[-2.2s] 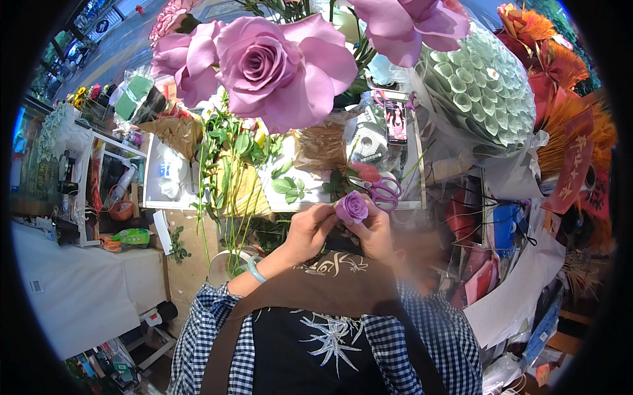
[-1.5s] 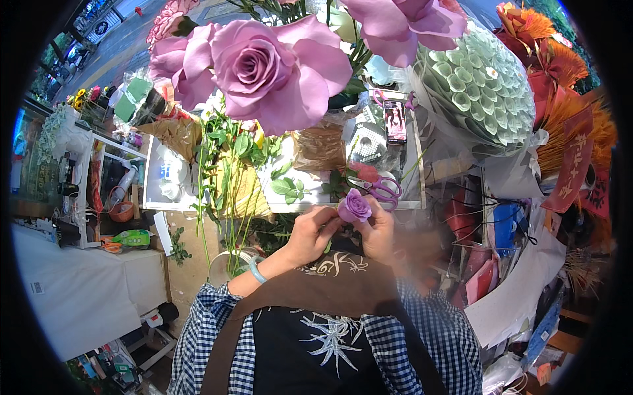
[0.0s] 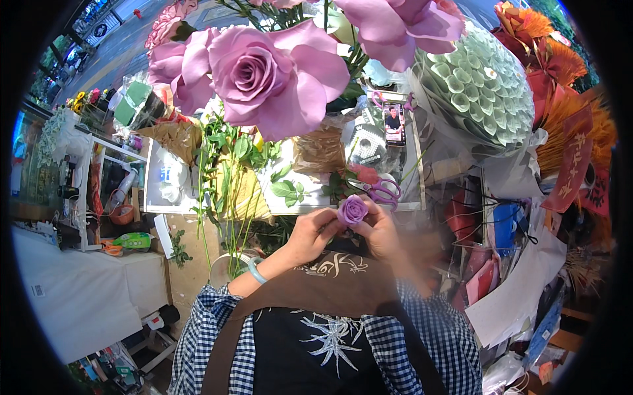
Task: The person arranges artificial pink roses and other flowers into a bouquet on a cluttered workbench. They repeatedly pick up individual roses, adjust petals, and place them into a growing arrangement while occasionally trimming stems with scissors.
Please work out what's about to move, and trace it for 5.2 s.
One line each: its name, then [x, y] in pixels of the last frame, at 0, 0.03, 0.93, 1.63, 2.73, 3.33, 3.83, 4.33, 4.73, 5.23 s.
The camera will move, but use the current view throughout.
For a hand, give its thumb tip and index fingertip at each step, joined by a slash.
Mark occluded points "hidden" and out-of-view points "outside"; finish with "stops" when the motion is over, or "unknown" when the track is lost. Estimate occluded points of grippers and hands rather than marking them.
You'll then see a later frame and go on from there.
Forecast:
small lilac rose: [353, 209] [352, 209] [357, 216] [360, 222] [349, 193] [350, 195] [349, 199] [351, 201] [349, 198] [356, 198]
left hand: [340, 222]/[342, 221] [340, 222]/[342, 221] [342, 230]/[345, 224] [342, 228]/[345, 222] [334, 204]/[335, 207] [337, 204]/[342, 216] [338, 208]/[344, 212] [337, 208]/[342, 217] [334, 204]/[340, 211] [344, 216]/[350, 215]
right hand: [350, 220]/[347, 210] [349, 220]/[347, 210] [354, 215]/[349, 205] [354, 225]/[351, 211] [360, 211]/[366, 190] [361, 213]/[367, 195] [358, 210]/[363, 193] [363, 212]/[365, 202] [355, 223]/[358, 215] [354, 219]/[358, 210]

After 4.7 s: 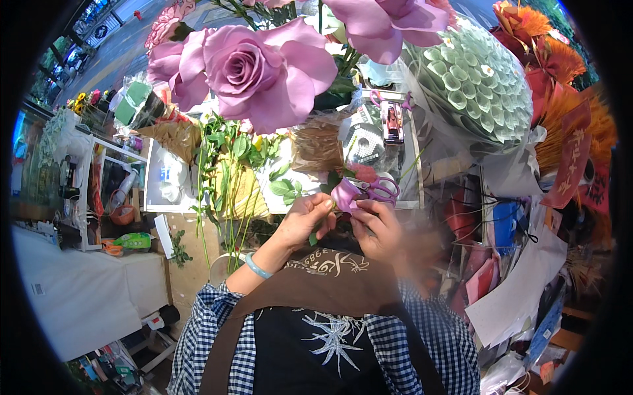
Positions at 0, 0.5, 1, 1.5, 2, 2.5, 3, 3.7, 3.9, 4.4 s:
small lilac rose: [346, 196] [353, 196] [358, 198] [358, 202] [356, 204] [348, 202] [347, 201] [349, 203] [349, 203] [346, 199]
left hand: [331, 201]/[338, 208] [342, 214]/[348, 213] [342, 216]/[348, 216] [342, 218]/[347, 221] [340, 221]/[345, 223] [334, 219]/[339, 220] [336, 214]/[338, 223] [337, 214]/[345, 219] [338, 216]/[346, 220] [333, 212]/[334, 216]
right hand: [352, 220]/[355, 212] [351, 216]/[355, 208] [353, 218]/[351, 205] [349, 220]/[347, 202] [347, 222]/[343, 203] [344, 227]/[343, 207] [360, 213]/[364, 198] [364, 212]/[368, 205] [364, 211]/[367, 205] [354, 223]/[359, 215]

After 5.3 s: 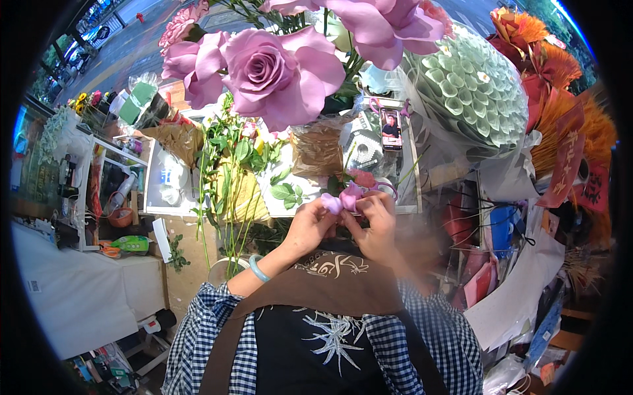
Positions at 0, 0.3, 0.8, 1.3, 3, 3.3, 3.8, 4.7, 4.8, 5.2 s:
left hand: [336, 213]/[339, 213] [340, 214]/[344, 215] [340, 216]/[348, 214] [340, 217]/[348, 212] [339, 219]/[346, 218] [340, 220]/[347, 224] [337, 210]/[343, 214] [336, 212]/[345, 216] [336, 212]/[344, 217] [337, 211]/[342, 221]
right hand: [345, 215]/[354, 205] [352, 211]/[358, 206] [360, 214]/[361, 202] [354, 208]/[359, 203] [356, 216]/[356, 205] [355, 218]/[351, 207] [354, 212]/[362, 200] [355, 218]/[354, 207] stops

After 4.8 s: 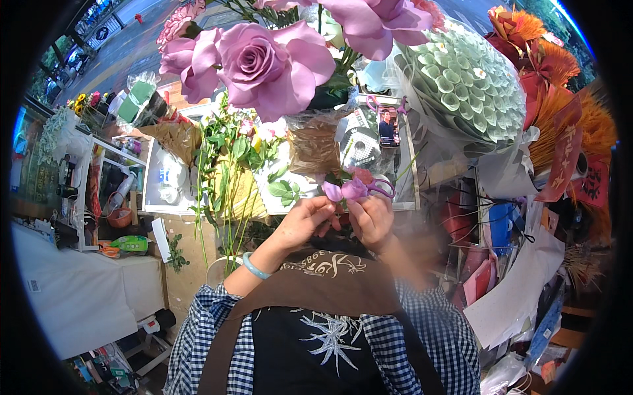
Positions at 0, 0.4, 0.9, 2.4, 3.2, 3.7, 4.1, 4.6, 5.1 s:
left hand: [332, 208]/[341, 213] [333, 206]/[338, 217] [333, 207]/[340, 218] [332, 204]/[339, 210] [332, 204]/[339, 213] [335, 206]/[342, 213] [335, 205]/[341, 215] [336, 209]/[343, 205] [324, 200]/[332, 191]

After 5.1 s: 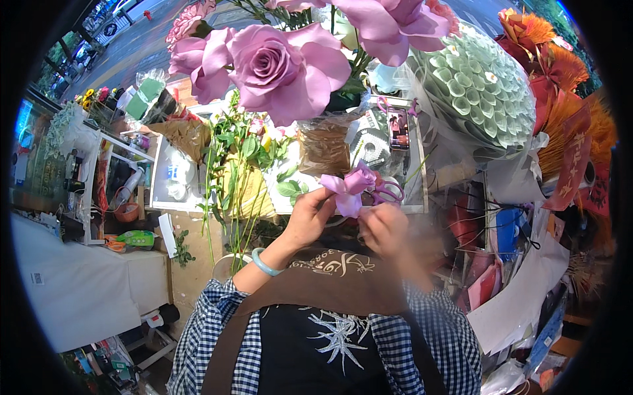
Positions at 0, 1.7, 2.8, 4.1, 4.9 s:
small lilac rose: [353, 186] [362, 192] stops
left hand: [333, 202]/[341, 193] [345, 209]/[352, 211] [348, 212]/[354, 221] [346, 206]/[350, 213] [346, 207]/[353, 203]
right hand: [360, 217]/[361, 209] [365, 210]/[369, 199] [362, 211]/[359, 190] [362, 211]/[361, 193] [369, 207]/[379, 184]

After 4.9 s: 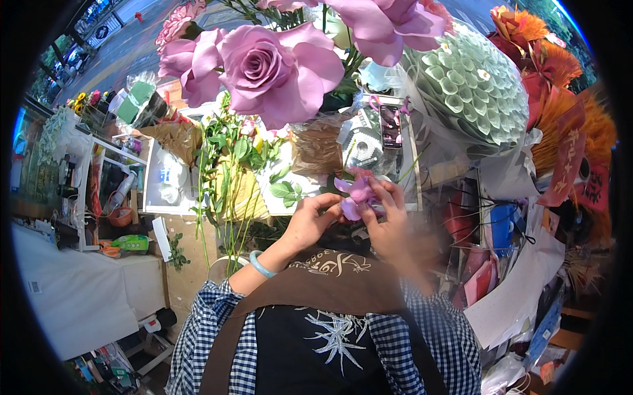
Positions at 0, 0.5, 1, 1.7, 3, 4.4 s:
left hand: [340, 208]/[347, 204] [341, 207]/[346, 201] [341, 207]/[347, 203] [339, 211]/[349, 206] [335, 213]/[344, 213] [339, 211]/[345, 221]
right hand: [363, 207]/[372, 184] [364, 211]/[371, 193] [370, 205]/[376, 196] [374, 200]/[375, 181] [361, 204]/[364, 182] [360, 212]/[363, 205]

